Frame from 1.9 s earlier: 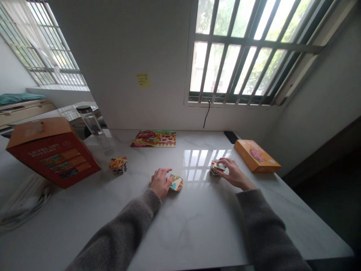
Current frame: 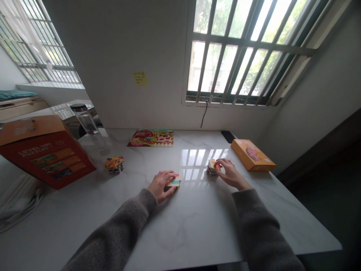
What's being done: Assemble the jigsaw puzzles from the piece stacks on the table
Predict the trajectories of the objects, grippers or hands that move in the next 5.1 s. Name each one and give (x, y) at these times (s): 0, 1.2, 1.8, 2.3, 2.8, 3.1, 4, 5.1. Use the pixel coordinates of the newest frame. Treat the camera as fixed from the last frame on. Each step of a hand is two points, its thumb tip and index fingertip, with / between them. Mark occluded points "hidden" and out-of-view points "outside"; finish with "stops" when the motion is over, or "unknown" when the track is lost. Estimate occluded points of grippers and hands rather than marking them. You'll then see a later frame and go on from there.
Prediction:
orange and yellow corner puzzle piece: (213, 164) (173, 178) (172, 187) (174, 187) (176, 185) (176, 182) (175, 179) (178, 179)
left hand: (174, 187)/(175, 179) (171, 185)/(168, 170) (170, 190)/(171, 174) (171, 193)/(171, 171) (172, 189)/(174, 172) (170, 179)/(172, 172) (171, 184)/(171, 171) (175, 188)/(173, 179)
right hand: (217, 170)/(215, 168) (175, 183)/(176, 171) (178, 190)/(172, 171) (181, 193)/(175, 169) (180, 190)/(175, 170) (176, 191)/(176, 172) (181, 187)/(177, 169) (183, 175)/(181, 169)

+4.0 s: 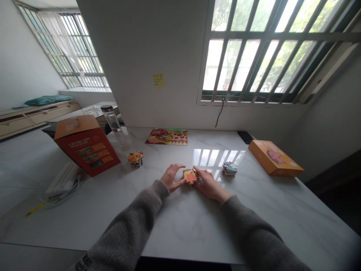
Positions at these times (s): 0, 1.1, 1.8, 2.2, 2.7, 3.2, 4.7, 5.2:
orange and yellow corner puzzle piece: (190, 176) (195, 176) (192, 177) (196, 184) (203, 211) stops
left hand: (186, 181)/(187, 168) (191, 184)/(188, 176) (195, 188)/(190, 172) (192, 194)/(196, 176) (201, 227)/(200, 209) (183, 183)/(185, 176) (185, 175)/(183, 173) (189, 191)/(190, 173)
right hand: (195, 184)/(192, 167) (199, 173)/(196, 167) (198, 175)/(197, 169) (199, 177)/(196, 171) (206, 172)/(202, 170) (196, 181)/(192, 178) (195, 180)/(194, 169) (194, 180)/(192, 175)

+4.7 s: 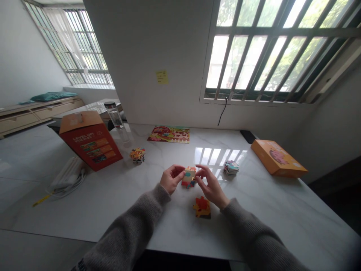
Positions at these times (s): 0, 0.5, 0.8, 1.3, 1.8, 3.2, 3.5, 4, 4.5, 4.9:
stack of colorful puzzle pieces: (189, 183) (190, 180) (190, 178) (179, 174) (170, 171) (167, 171) stops
teal and red striped puzzle piece: (190, 175) (189, 179) (198, 173) (204, 169) (189, 167) stops
yellow, purple and red puzzle piece: hidden hidden (189, 174) (179, 171) (171, 168) (194, 177) (192, 174) (192, 175) (198, 182) (198, 186)
left hand: (186, 172)/(185, 170) (190, 188)/(192, 170) (183, 182)/(189, 169) (193, 182)/(197, 175) (172, 174)/(176, 160) (186, 180)/(191, 170) (188, 177)/(189, 167) (191, 182)/(192, 171) (196, 192)/(196, 176) (191, 192)/(199, 182)
right hand: (196, 177)/(195, 167) (195, 177)/(193, 172) (203, 170)/(201, 166) (210, 167)/(207, 163) (196, 164)/(192, 162) (198, 173)/(196, 165) (196, 172)/(200, 175) (195, 175)/(197, 170) (201, 178)/(199, 170) (201, 184)/(200, 179)

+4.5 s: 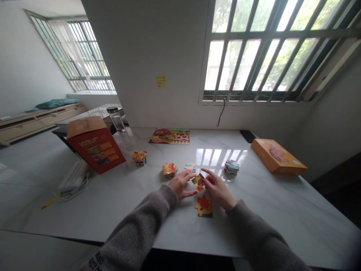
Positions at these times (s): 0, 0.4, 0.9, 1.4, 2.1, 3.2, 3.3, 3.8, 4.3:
yellow, purple and red puzzle piece: (199, 181) (199, 186) (203, 191) stops
orange puzzle piece with yellow spikes: (170, 168) (170, 168) (170, 168) (170, 168) (170, 168) (191, 175) (190, 176) (197, 172) (194, 182)
left hand: (197, 191)/(197, 176) (193, 192)/(200, 181) (203, 217)/(204, 195) (203, 216)/(203, 199) (195, 191)/(195, 178) (188, 182)/(185, 178) (188, 183)/(186, 177) (167, 169)/(163, 166) (190, 191)/(193, 175)
right hand: (202, 177)/(200, 170) (202, 184)/(202, 179) (205, 187)/(205, 185) (207, 192)/(206, 188) (209, 183)/(205, 180) (196, 174)/(194, 167) (194, 173)/(192, 168) (202, 171)/(200, 164) (195, 177)/(194, 167)

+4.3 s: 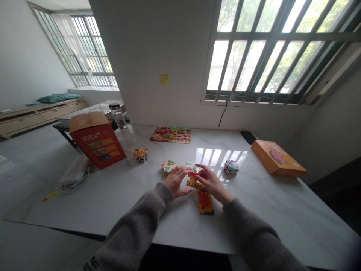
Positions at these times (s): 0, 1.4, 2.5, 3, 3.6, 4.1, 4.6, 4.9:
orange puzzle piece with yellow spikes: (195, 181) (195, 204) stops
cream puzzle piece with teal patch: (169, 166) (169, 166) (170, 166) (180, 173) (192, 181) (198, 171) (196, 177) (197, 182)
left hand: (190, 189)/(193, 173) (193, 214)/(195, 203) (169, 171)/(166, 164) (178, 181)/(176, 173) (186, 190)/(189, 182) (189, 175)/(193, 166) (191, 184)/(192, 170) (190, 186)/(194, 171)
right hand: (195, 175)/(194, 165) (204, 212)/(197, 207) (205, 212)/(200, 206) (206, 211)/(200, 202) (193, 178)/(190, 174) (204, 170)/(203, 168) (201, 174)/(198, 169) (201, 176)/(198, 167)

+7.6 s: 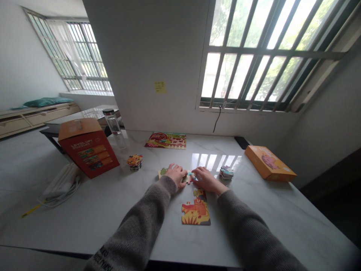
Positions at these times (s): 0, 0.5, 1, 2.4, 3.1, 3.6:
cream and green puzzle piece: (163, 172) (163, 172) (163, 172) (167, 175) (167, 174) (181, 176)
left hand: (184, 183)/(186, 177) (180, 181)/(184, 177) (181, 181)/(187, 179) (159, 176)/(162, 172) (166, 173)/(165, 175) (177, 181)/(181, 181)
right hand: (193, 181)/(191, 173) (201, 182)/(193, 171) (197, 182)/(189, 177) (195, 180)/(190, 172) (195, 180)/(190, 173) (190, 177)/(185, 172)

